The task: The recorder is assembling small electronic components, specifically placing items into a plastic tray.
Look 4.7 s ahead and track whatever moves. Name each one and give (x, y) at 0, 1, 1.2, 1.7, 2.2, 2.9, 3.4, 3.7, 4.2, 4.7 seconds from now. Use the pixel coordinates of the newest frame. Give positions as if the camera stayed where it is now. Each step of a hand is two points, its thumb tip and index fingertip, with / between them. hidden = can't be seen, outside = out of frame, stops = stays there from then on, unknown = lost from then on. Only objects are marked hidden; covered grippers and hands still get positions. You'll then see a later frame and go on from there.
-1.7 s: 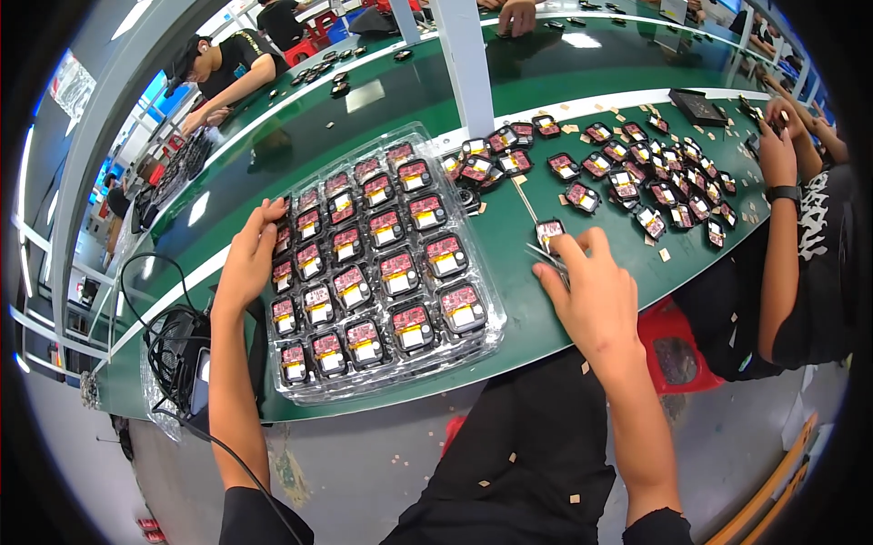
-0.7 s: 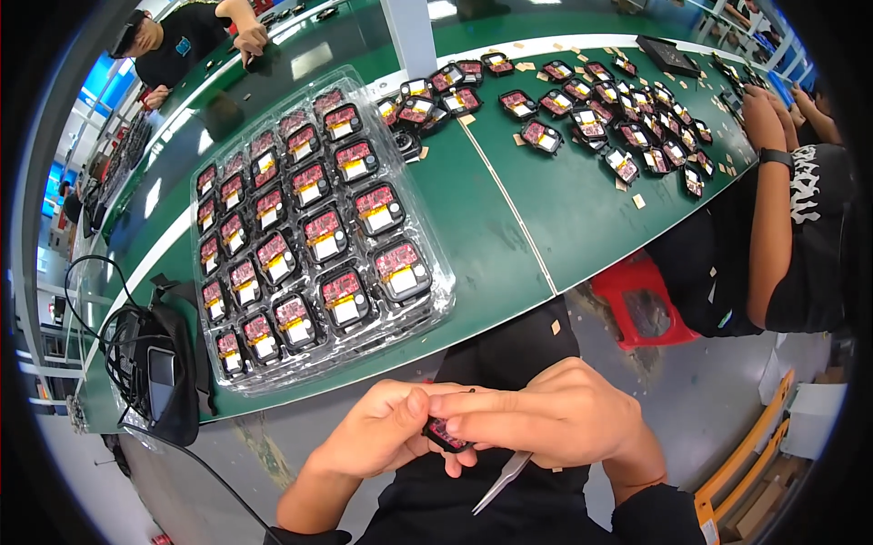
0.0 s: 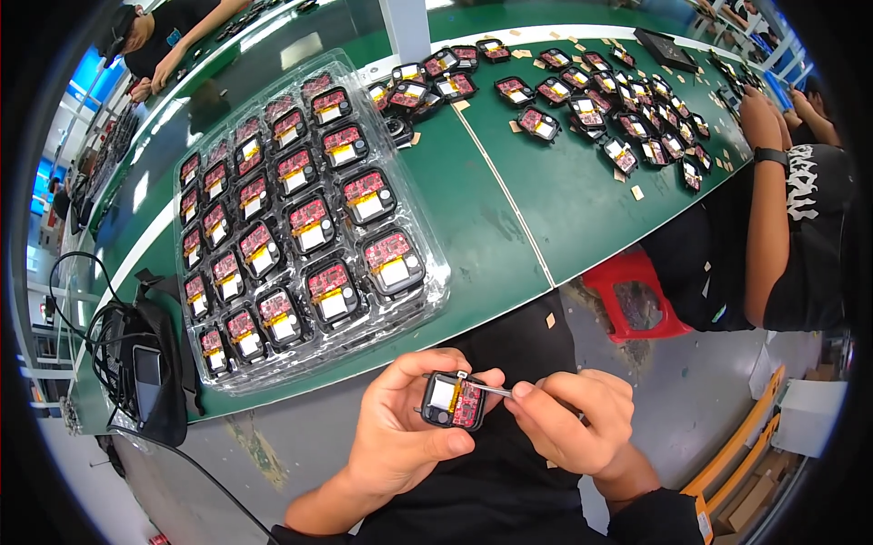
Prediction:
metal tweezers: (491, 390) (486, 381) (479, 386) (540, 143) (531, 170) (533, 174) (569, 444) (550, 456) (528, 383) (521, 383)
black watch case with red circuit board: (453, 401) (465, 397) (458, 404) (217, 274) (204, 148) (220, 149) stops
black watch case with red circuit board: (539, 124) (539, 124) (539, 124) (541, 127) (533, 147) (530, 152) (489, 392) (476, 427) (464, 397) (462, 388)
left hand: (468, 447)/(455, 358) (490, 435)/(459, 359) (485, 447)/(449, 368) (213, 276)/(195, 228) (199, 142)/(193, 137) (214, 150)/(214, 132) (396, 391)/(450, 331) (430, 408)/(498, 379) (464, 442)/(455, 363) (471, 431)/(464, 351)
right hand: (521, 396)/(516, 385) (497, 387)/(510, 377) (500, 387)/(508, 373) (533, 169)/(551, 130) (531, 177)/(546, 161) (533, 178)/(548, 163) (492, 412)/(529, 374) (508, 420)/(514, 388) (538, 387)/(520, 368) (535, 393)/(520, 371)

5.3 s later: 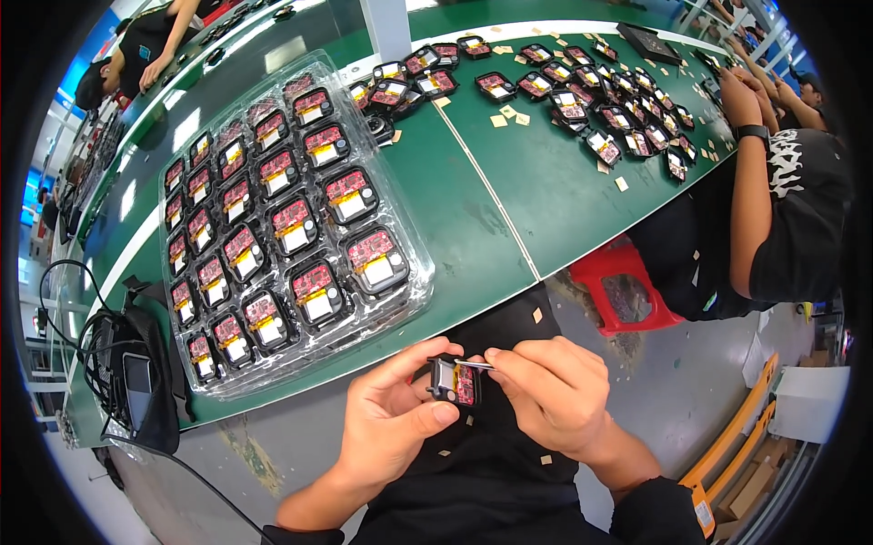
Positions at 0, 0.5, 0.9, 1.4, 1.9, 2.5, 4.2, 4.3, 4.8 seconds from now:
metal tweezers: (476, 364) (483, 363) (491, 361) (486, 364) (594, 151) (586, 182) (482, 370) (479, 371) (467, 360)
black watch case with red circuit board: (456, 381) (465, 382) (475, 378) (473, 381) (252, 341) (228, 129) stops
black watch case with red circuit board: (603, 147) (603, 147) (603, 147) (603, 147) (606, 150) (587, 174) (429, 373) (429, 373) (452, 378)
left hand: (456, 415)/(446, 339) (459, 413)/(448, 335) (476, 404)/(458, 329) (473, 413)/(454, 338) (246, 372)/(228, 266) (227, 127)/(226, 113) (445, 422)/(401, 337) (447, 421)/(401, 337) (470, 420)/(428, 342)
right hand: (504, 373)/(499, 354) (499, 371)/(503, 353) (502, 368)/(507, 350) (505, 373)/(503, 356) (587, 159)/(608, 152) (573, 175)/(593, 176) (475, 403)/(477, 324) (481, 393)/(477, 325) (496, 372)/(493, 352)

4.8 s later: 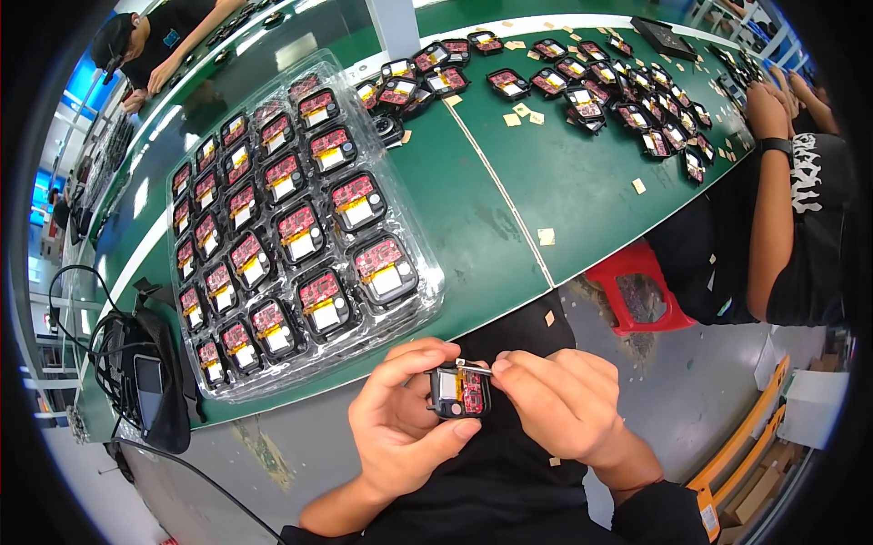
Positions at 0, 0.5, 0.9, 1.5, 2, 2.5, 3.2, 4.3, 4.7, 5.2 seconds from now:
metal tweezers: (477, 369) (481, 370) (482, 372) (482, 373) (544, 250) (581, 152) (597, 197) (473, 376) (472, 377) (463, 373)
black watch case with red circuit board: (460, 391) (462, 395) (461, 396) (464, 393) (258, 392) (265, 97) (263, 101) stops
black watch case with red circuit board: (582, 105) (582, 105) (582, 105) (582, 105) (589, 101) (582, 133) (578, 137) (453, 414) (452, 411) (441, 404)
left hand: (478, 430)/(437, 352) (477, 429)/(441, 354) (478, 426)/(443, 351) (477, 426)/(444, 350) (267, 437)/(223, 310) (254, 90)/(260, 73) (268, 107)/(265, 85) (472, 436)/(433, 350) (475, 437)/(440, 354) (461, 429)/(423, 350)
right hand: (507, 381)/(504, 362) (510, 379)/(507, 361) (517, 381)/(509, 363) (508, 383)/(505, 365) (568, 146)/(594, 120) (571, 155)/(585, 148) (568, 179)/(583, 175) (494, 385)/(492, 358) (488, 388)/(486, 361) (497, 386)/(479, 356)

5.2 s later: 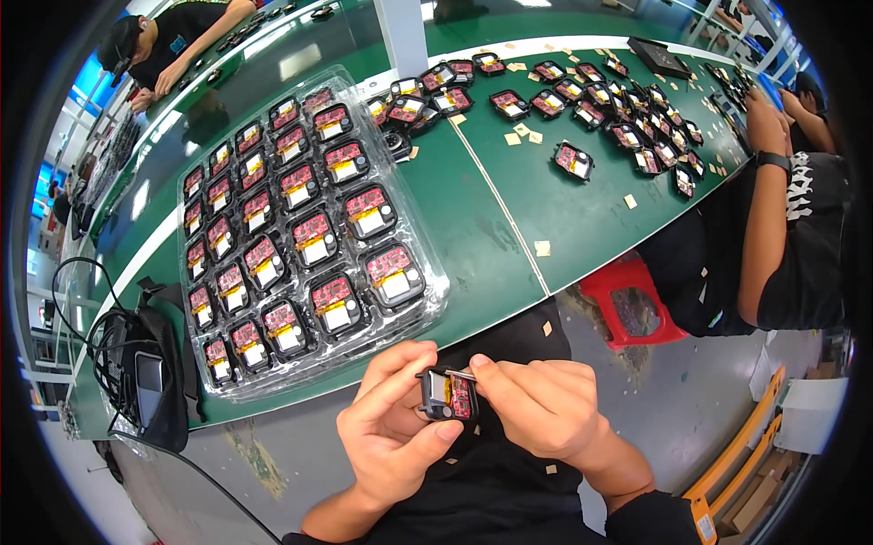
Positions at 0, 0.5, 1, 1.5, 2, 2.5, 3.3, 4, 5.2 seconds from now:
metal tweezers: (464, 375) (477, 378) (477, 374) (480, 370) (533, 272) (566, 198) (570, 205) hidden hidden
black watch case with red circuit board: (447, 395) (461, 400) (464, 397) (468, 390) (425, 414) (282, 120) (330, 94) hidden (359, 85)
black watch case with red circuit board: (573, 161) (573, 161) (573, 161) (573, 161) (573, 161) (569, 178) (571, 184) (571, 189) (580, 182)
left hand: (462, 427)/(428, 351) (473, 432)/(443, 352) (477, 430)/(450, 350) (482, 424)/(450, 345) (436, 456)/(408, 361) (273, 112)/(277, 100) (339, 98)/(323, 84) (339, 97)/(325, 96) (136, 469)/(127, 466)
right hand: (496, 388)/(479, 358) (491, 382)/(492, 359) (496, 381)/(493, 358) (494, 377)/(497, 353) (533, 327)/(533, 301) (553, 196)/(575, 178) (556, 201)/(576, 183) (565, 193)/(581, 178) (577, 180)/(589, 171)

